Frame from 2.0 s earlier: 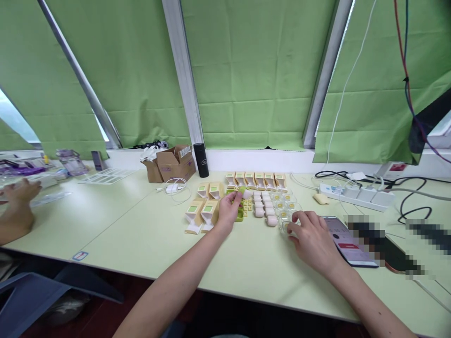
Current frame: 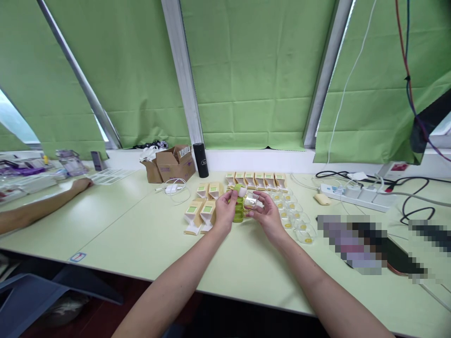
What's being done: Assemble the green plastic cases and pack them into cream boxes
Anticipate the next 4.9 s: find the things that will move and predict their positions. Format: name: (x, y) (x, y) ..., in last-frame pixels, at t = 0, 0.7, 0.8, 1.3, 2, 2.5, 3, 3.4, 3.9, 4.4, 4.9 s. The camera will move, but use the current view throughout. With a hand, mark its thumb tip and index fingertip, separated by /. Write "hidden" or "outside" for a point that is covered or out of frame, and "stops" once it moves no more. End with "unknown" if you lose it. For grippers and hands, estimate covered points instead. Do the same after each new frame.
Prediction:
green plastic lid with white insert: (239, 191) (240, 192) (242, 192) (245, 193) (247, 195) (248, 196) (250, 195) (252, 195) stops
left hand: (238, 189)/(240, 195) (240, 190)/(240, 193) (241, 191)/(240, 192) (246, 194)/(244, 194) (246, 196)/(245, 194) (246, 197)/(245, 193) (246, 197)/(246, 190) (251, 203)/(248, 192) (250, 201)/(248, 192) (246, 198)/(246, 193) (251, 203)/(247, 191)
right hand: (247, 212)/(255, 194) (250, 207)/(254, 197) (250, 207)/(254, 197) (251, 206)/(255, 196) (250, 206)/(255, 198) (247, 208)/(253, 194) (250, 204)/(255, 192) (251, 203)/(256, 192) (255, 200)/(256, 192) (264, 198)/(262, 197) (258, 202)/(266, 189)

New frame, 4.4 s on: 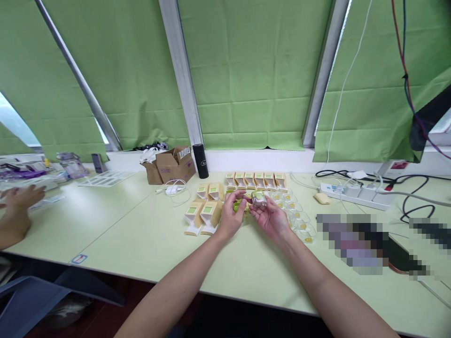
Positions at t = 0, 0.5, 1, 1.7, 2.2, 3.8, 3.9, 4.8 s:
green plastic lid with white insert: (254, 197) (253, 198) (247, 202) (257, 222) stops
clear plastic case: (260, 201) (260, 202) (254, 202) (257, 228) (258, 231) stops
cream box with green label: (230, 179) (230, 179) (230, 179) (230, 179) (230, 179) (229, 179) (230, 179) (252, 177)
left hand: (246, 198)/(245, 194) (251, 203)/(246, 191) (254, 210)/(251, 194) (261, 235)/(263, 220) (261, 237)/(264, 221) (236, 183)/(234, 189) unknown
right hand: (263, 198)/(262, 197) (257, 202)/(265, 189) (251, 209)/(260, 189) (274, 194)/(276, 187) (272, 194)/(273, 188) (269, 195)/(266, 195) (270, 195)/(266, 195) (261, 193)/(264, 188)

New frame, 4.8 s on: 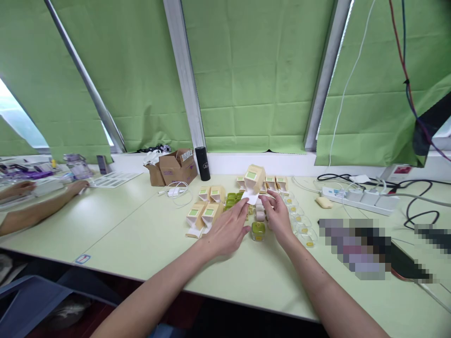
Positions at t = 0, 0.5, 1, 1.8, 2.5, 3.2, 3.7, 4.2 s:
cream box with green label: (254, 180) (265, 188) (263, 187) (253, 200) (248, 196) (252, 193) (255, 195) (258, 196)
left hand: (249, 226)/(253, 204) (245, 227)/(252, 214) (259, 199)/(254, 186) (244, 200)/(248, 194) (251, 204)/(244, 189) (248, 196)/(240, 187) (252, 199)/(247, 191) (257, 209)/(255, 195)
right hand: (262, 196)/(265, 191) (264, 196)/(268, 189) (260, 200)/(268, 189) (269, 204)/(267, 188) (269, 209)/(270, 192) (265, 210)/(261, 195) (267, 206)/(260, 197) (267, 205)/(263, 196)

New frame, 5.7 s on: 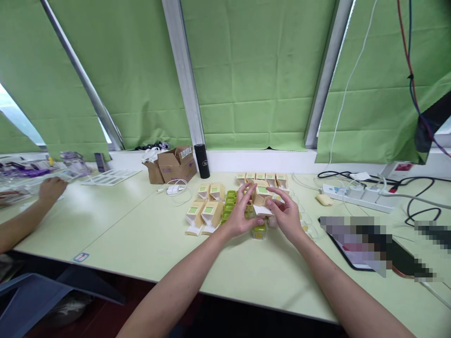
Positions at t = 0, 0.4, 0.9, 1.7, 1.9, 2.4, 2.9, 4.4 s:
left hand: (266, 224)/(257, 185) (261, 212)/(256, 186) (255, 203)/(251, 188) unknown
right hand: (267, 200)/(267, 189) (265, 201)/(264, 191) (267, 204)/(261, 192) (263, 206)/(260, 193) stops

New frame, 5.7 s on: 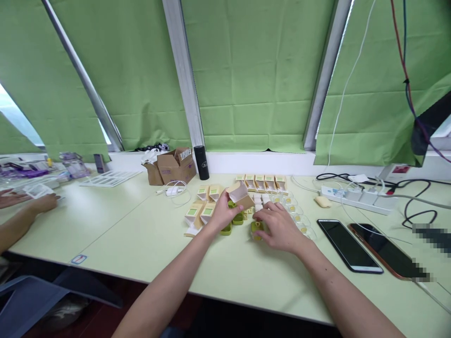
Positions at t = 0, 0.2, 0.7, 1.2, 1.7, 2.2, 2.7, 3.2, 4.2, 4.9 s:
green plastic lid with white insert: (256, 226) (258, 226) (261, 224) (262, 224) (262, 224) (269, 202) (262, 202) (260, 204) (255, 218) (252, 222)
clear plastic case: (256, 235) (257, 235) (260, 233) (261, 232) (261, 232) (266, 210) (256, 206) (255, 208) (251, 223) hidden
cream box with green label: (241, 198) (241, 207) (245, 231) (247, 234) (246, 231) (248, 226) (253, 229) stops
left hand: (245, 205)/(237, 192) (242, 217)/(238, 198) (240, 240)/(240, 216) (238, 235)/(239, 228) (242, 216)/(245, 219) (241, 213)/(246, 209) (242, 219)/(248, 205) stops
right hand: (257, 230)/(256, 223) (258, 234)/(257, 227) (262, 232)/(261, 226) (262, 232)/(261, 226) (263, 232)/(262, 227) (268, 208)/(267, 199) (263, 209)/(260, 196) (261, 211)/(257, 200) (257, 224)/(257, 218) (256, 216)/(256, 222)

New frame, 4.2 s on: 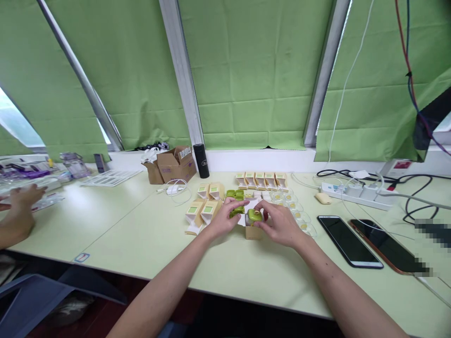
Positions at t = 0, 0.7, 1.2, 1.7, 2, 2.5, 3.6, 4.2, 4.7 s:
right hand: (257, 221)/(257, 215) (256, 213)/(256, 219) (255, 217)/(253, 221) (256, 218)/(253, 223) (260, 213)/(255, 217) (268, 207)/(263, 203) (267, 211)/(262, 200) (265, 213)/(261, 200) (259, 214)/(259, 201)

